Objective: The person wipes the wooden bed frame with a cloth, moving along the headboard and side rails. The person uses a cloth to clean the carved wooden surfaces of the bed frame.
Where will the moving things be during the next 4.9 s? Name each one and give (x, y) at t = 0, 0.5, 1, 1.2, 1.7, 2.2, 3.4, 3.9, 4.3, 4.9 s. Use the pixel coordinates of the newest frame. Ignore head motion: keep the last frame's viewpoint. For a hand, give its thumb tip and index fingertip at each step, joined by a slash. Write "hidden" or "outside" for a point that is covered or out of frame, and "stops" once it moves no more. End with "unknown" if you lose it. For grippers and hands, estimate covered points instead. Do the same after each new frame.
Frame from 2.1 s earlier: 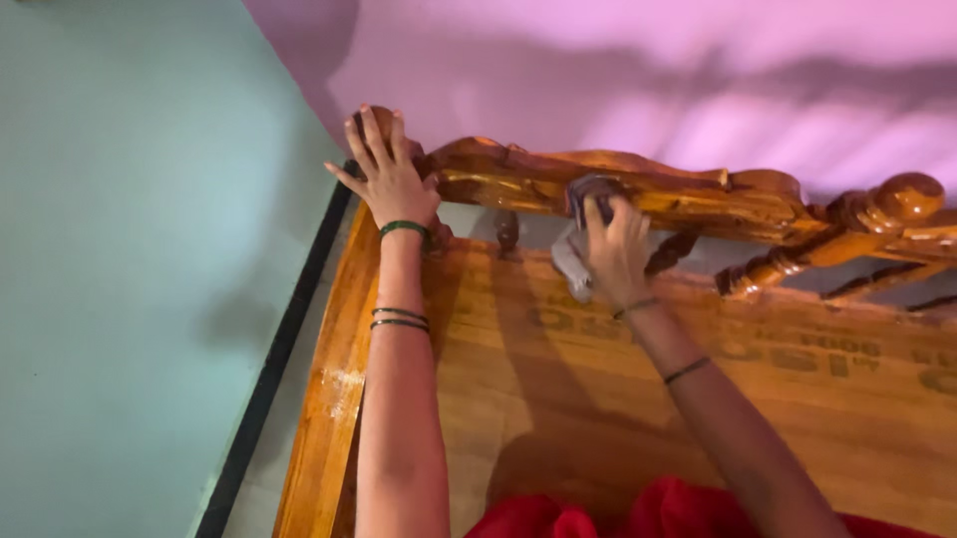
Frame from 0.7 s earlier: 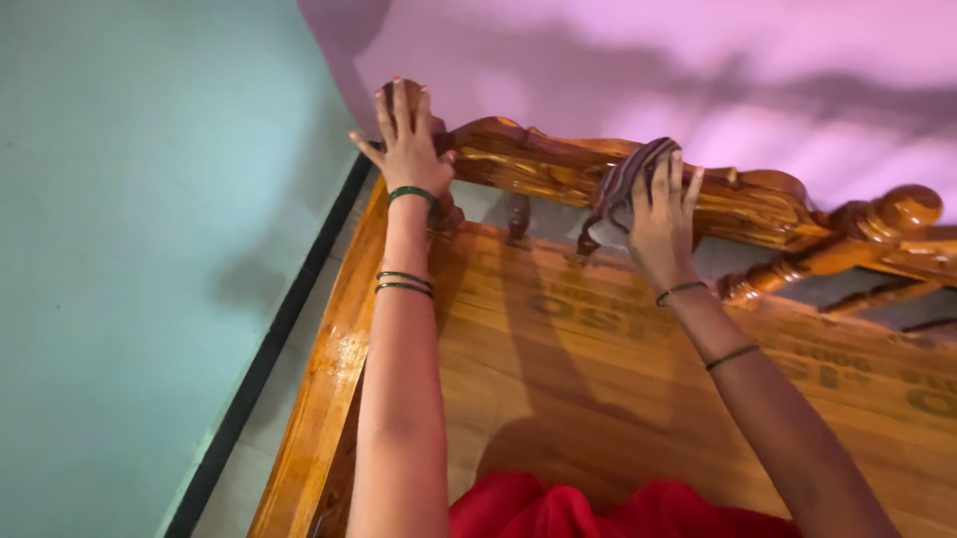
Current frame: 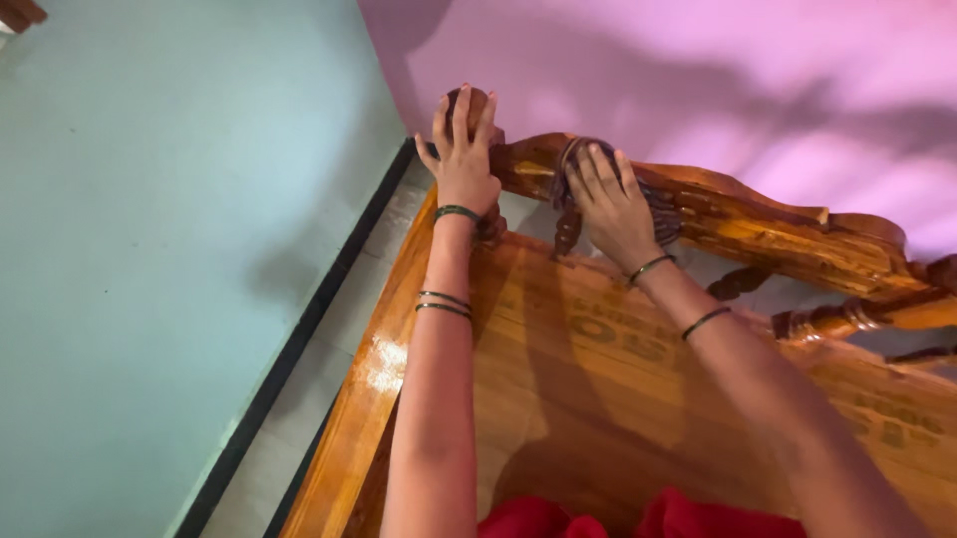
purple striped cloth: (625, 191) (579, 188) (647, 198) (615, 203) (578, 215) (766, 302) (859, 387) (887, 287) (854, 335) outside
left hand: (477, 173)/(494, 97) (477, 174)/(497, 100) (465, 170)/(502, 112) (477, 153)/(498, 115) (463, 138)/(488, 108) (486, 126)/(489, 85) (752, 211)/(742, 200) (749, 211)/(742, 199) (746, 211)/(738, 199) (743, 206)/(733, 197)
right hand: (589, 194)/(575, 160) (573, 192)/(577, 175) (621, 221)/(664, 183) (569, 210)/(564, 176) (526, 266)/(518, 201) (726, 319)/(716, 288) (945, 382)/(935, 364) (870, 275)/(904, 253) (880, 366)/(884, 344) outside

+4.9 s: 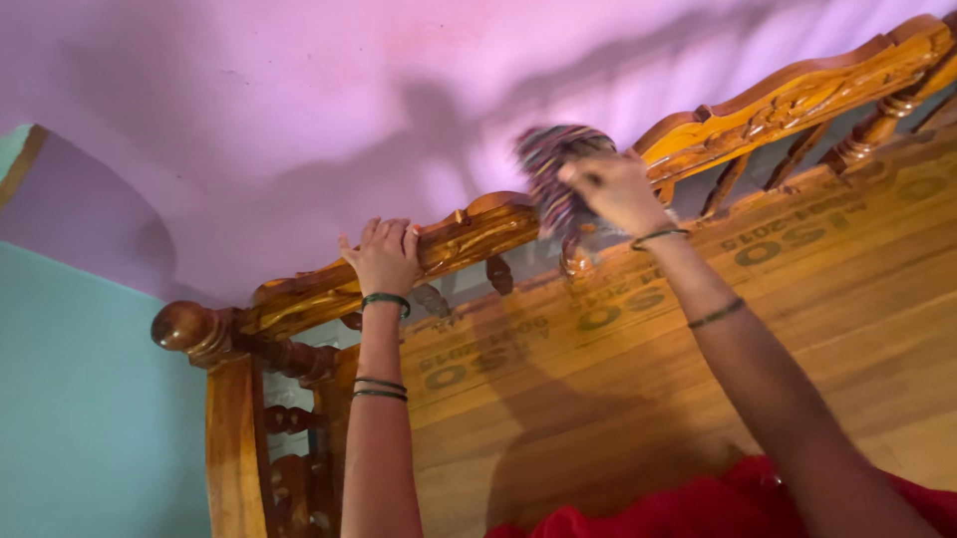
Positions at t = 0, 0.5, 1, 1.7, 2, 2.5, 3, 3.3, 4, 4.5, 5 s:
purple striped cloth: (556, 172) (568, 219) (567, 177) (599, 189) (684, 228) (617, 158) (617, 176) (592, 202) (621, 265) (639, 302) (651, 189)
left hand: (410, 229)/(406, 225) (410, 227)/(406, 225) (532, 182)/(524, 167) (527, 194)/(521, 201) (547, 175)/(523, 161) (588, 154)/(574, 176) (585, 165)/(574, 176) (605, 145)/(582, 165) (622, 169)/(600, 178) (633, 163)/(613, 174) (615, 156)/(608, 146)
right hand: (558, 174)/(565, 167) (556, 168)/(584, 156) (553, 192)/(599, 153) (615, 184)/(616, 156) (719, 205)/(715, 196) (616, 185)/(620, 172) (617, 203)/(622, 183) (603, 238)/(601, 218) (549, 231)/(557, 208) (669, 286)/(658, 275) (619, 215)/(653, 183)

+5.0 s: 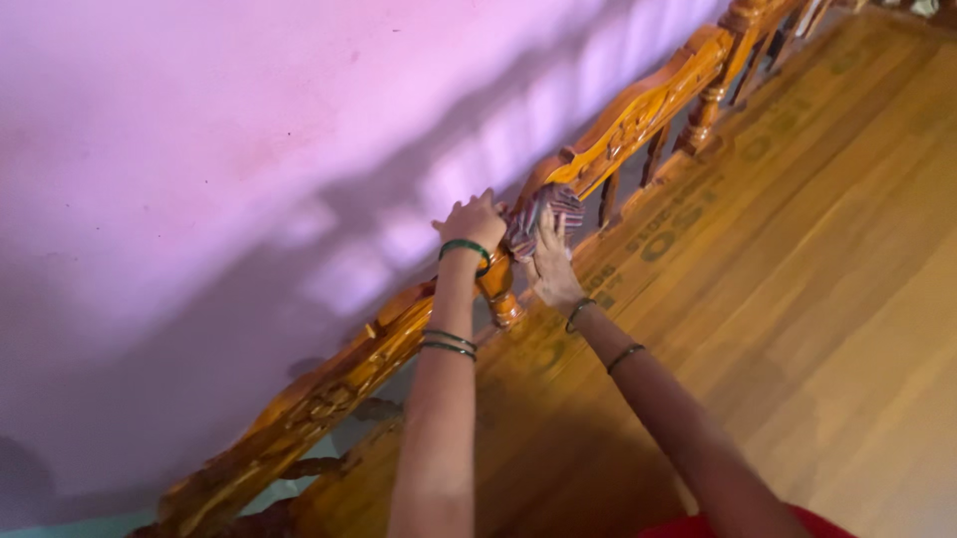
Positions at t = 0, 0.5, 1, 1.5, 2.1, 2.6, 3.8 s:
purple striped cloth: (544, 215) (545, 225) (540, 184) (544, 181) (603, 144) (625, 133) (591, 199)
right hand: (526, 249)/(544, 209) (540, 260)/(533, 232) (551, 202)/(532, 171) (538, 195)/(535, 160) (562, 163)/(574, 145) (583, 122)/(579, 119) (569, 195)/(580, 180)

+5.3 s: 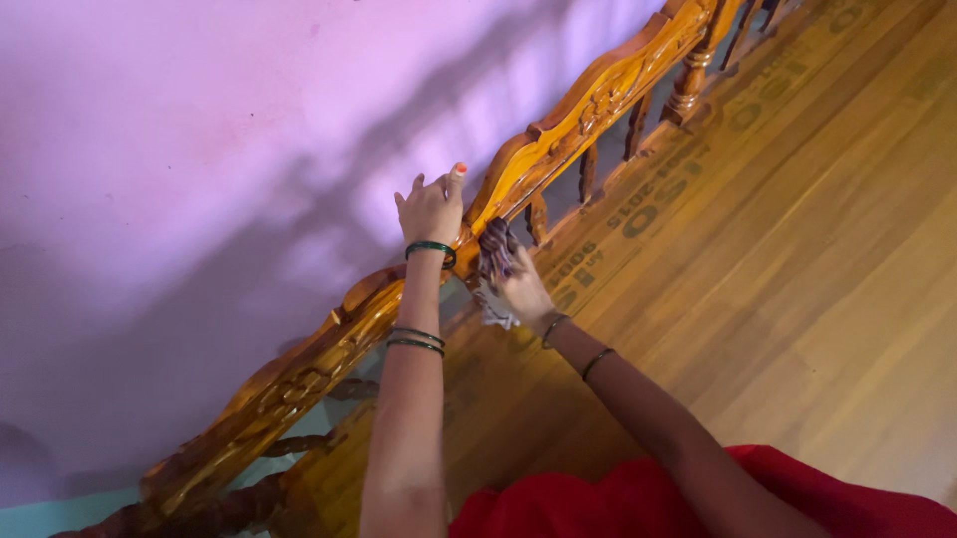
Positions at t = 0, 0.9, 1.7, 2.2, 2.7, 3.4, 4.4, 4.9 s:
purple striped cloth: (498, 266) (566, 194) (558, 224) (553, 224) (571, 252) (562, 227) (538, 219) (545, 225)
right hand: (503, 274)/(492, 257) (580, 210)/(580, 181) (548, 237)/(554, 224) (554, 242)/(556, 236) (588, 247)/(582, 235) (549, 252)/(550, 240) (533, 213)/(546, 198) (538, 231)/(555, 202)

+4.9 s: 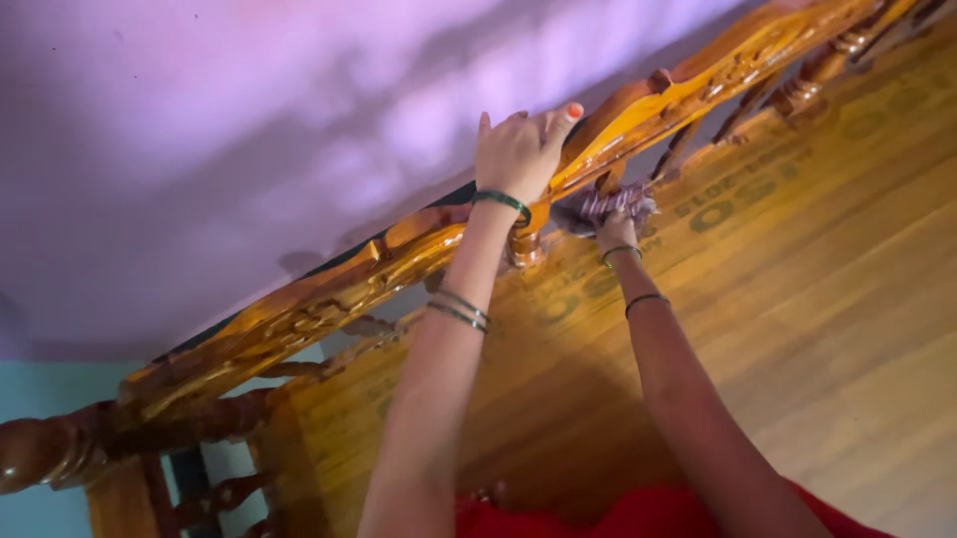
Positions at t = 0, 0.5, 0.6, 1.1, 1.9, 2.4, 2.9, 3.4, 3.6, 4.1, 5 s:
purple striped cloth: (607, 208) (531, 267) (507, 263) (533, 273) (538, 296) (481, 317) (600, 285) (600, 256) (610, 259) (662, 230) (685, 214)
left hand: (579, 112)/(563, 124) (512, 213)/(490, 148) (501, 213)/(474, 158) (491, 195)/(470, 173) (499, 213)/(484, 184) (505, 212)/(481, 182) (511, 193)/(473, 138) (567, 166)/(540, 167) (566, 173)/(556, 133) (601, 167)/(534, 113) (718, 72)/(659, 26)
right hand: (598, 213)/(627, 184) (537, 251)/(545, 216) (517, 245)/(534, 213) (538, 275)/(539, 255) (477, 310)/(480, 283) (421, 376)/(406, 342) (571, 314)/(575, 288) (547, 269)/(560, 236) (560, 266)/(571, 230) (615, 215)/(624, 183) (645, 207)/(653, 171)

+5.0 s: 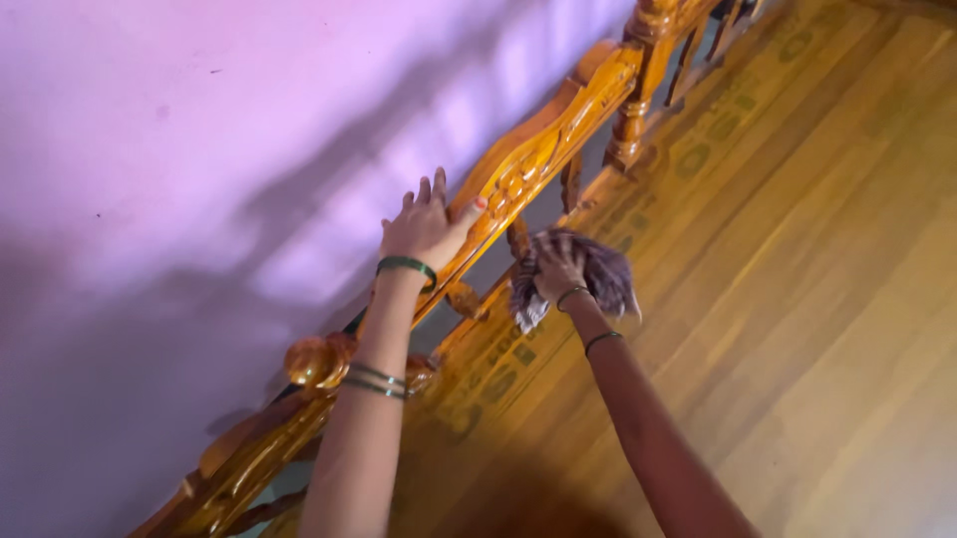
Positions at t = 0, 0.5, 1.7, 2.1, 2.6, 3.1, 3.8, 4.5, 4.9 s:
purple striped cloth: (577, 275) (595, 243) (563, 266) (574, 285) (562, 276) (555, 275) (545, 297) (560, 325) (516, 375)
left hand: (486, 201)/(440, 165) (488, 208)/(441, 167) (492, 196)/(447, 179) (495, 194)/(451, 190) (497, 194)/(452, 202) (498, 190)/(452, 202) (510, 186)/(463, 197) (548, 334)/(523, 267) (491, 367)/(491, 341)
right hand: (540, 278)/(537, 243) (553, 255)/(558, 224) (529, 255)/(532, 246) (592, 276)/(606, 258) (538, 265)/(544, 249) (546, 262)/(542, 252) (496, 324)/(491, 298) (573, 309)/(564, 263) (549, 363)/(559, 310)

